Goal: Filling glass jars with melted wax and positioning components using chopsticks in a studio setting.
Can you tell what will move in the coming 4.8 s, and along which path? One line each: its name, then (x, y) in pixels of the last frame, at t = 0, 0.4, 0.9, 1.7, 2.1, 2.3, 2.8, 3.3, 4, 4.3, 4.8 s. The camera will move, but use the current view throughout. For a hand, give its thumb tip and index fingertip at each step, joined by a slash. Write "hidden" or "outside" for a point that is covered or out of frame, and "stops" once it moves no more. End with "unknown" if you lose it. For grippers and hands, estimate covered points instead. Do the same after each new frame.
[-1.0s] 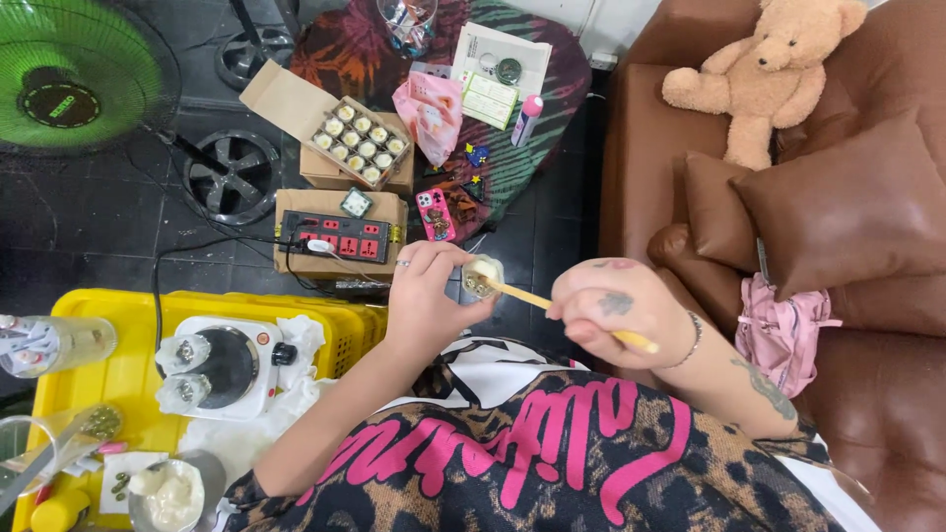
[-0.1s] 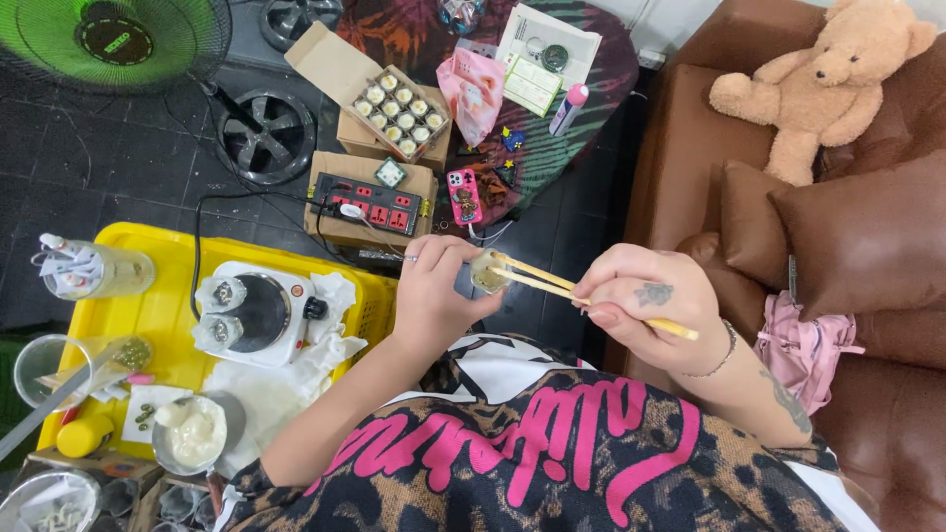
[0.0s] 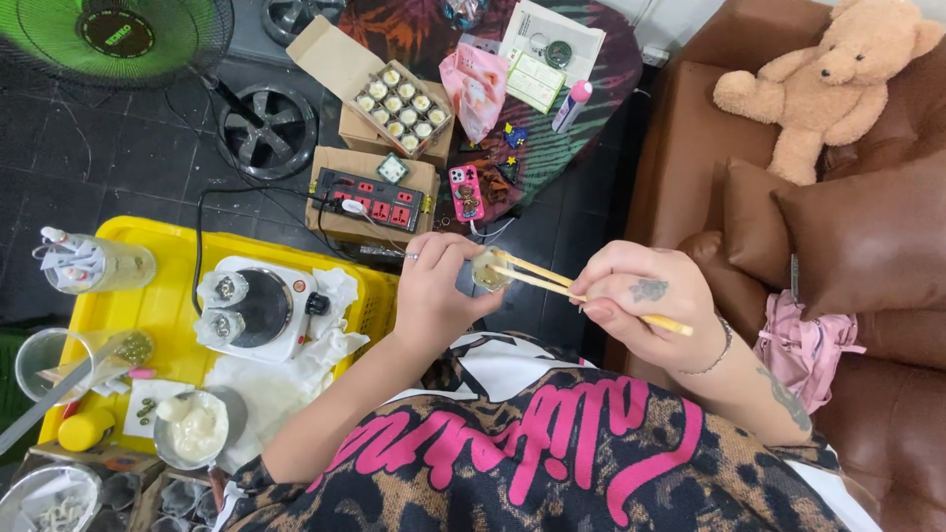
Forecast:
small glass jar: (486, 272) (489, 269) (488, 271) (485, 264) (483, 270) (471, 269) (384, 288) (316, 340) (296, 343) stops
pair of wooden chopsticks: (588, 294) (591, 318) (598, 304) (586, 309) (579, 307) (588, 294) (492, 293) (383, 305) (364, 250) (351, 289) (366, 286)
left hand: (496, 288)/(479, 252) (495, 285)/(478, 250) (495, 284)/(479, 253) (494, 280)/(473, 247) (489, 285)/(470, 252) (481, 280)/(457, 252) (403, 295)/(364, 276) (341, 338)/(295, 334) (319, 344)/(273, 341) stops
right hand: (588, 302)/(599, 307) (591, 341)/(599, 337) (596, 348)/(606, 328) (574, 353)/(594, 331) (569, 312)/(573, 312) (604, 284)/(593, 301) (499, 292)/(494, 294) (381, 285)/(381, 302) (363, 214)/(364, 234) (345, 293)/(353, 294) (366, 275)/(377, 284)

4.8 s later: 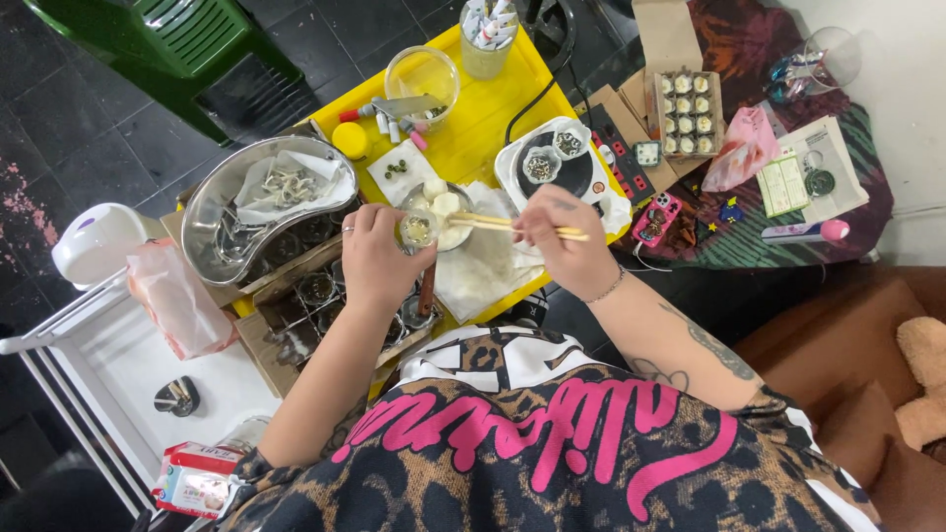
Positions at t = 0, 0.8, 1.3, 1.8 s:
small glass jar: (415, 232) (497, 233) (503, 247) (502, 271)
pair of wooden chopsticks: (516, 226) (599, 260) (588, 284) (547, 332)
left hand: (431, 246)/(402, 217) (502, 249)/(497, 212) (501, 266)/(501, 227) (498, 289)/(504, 249)
right hand: (527, 216)/(521, 231) (624, 250)/(602, 275) (618, 261)/(585, 283) (572, 313)/(544, 329)

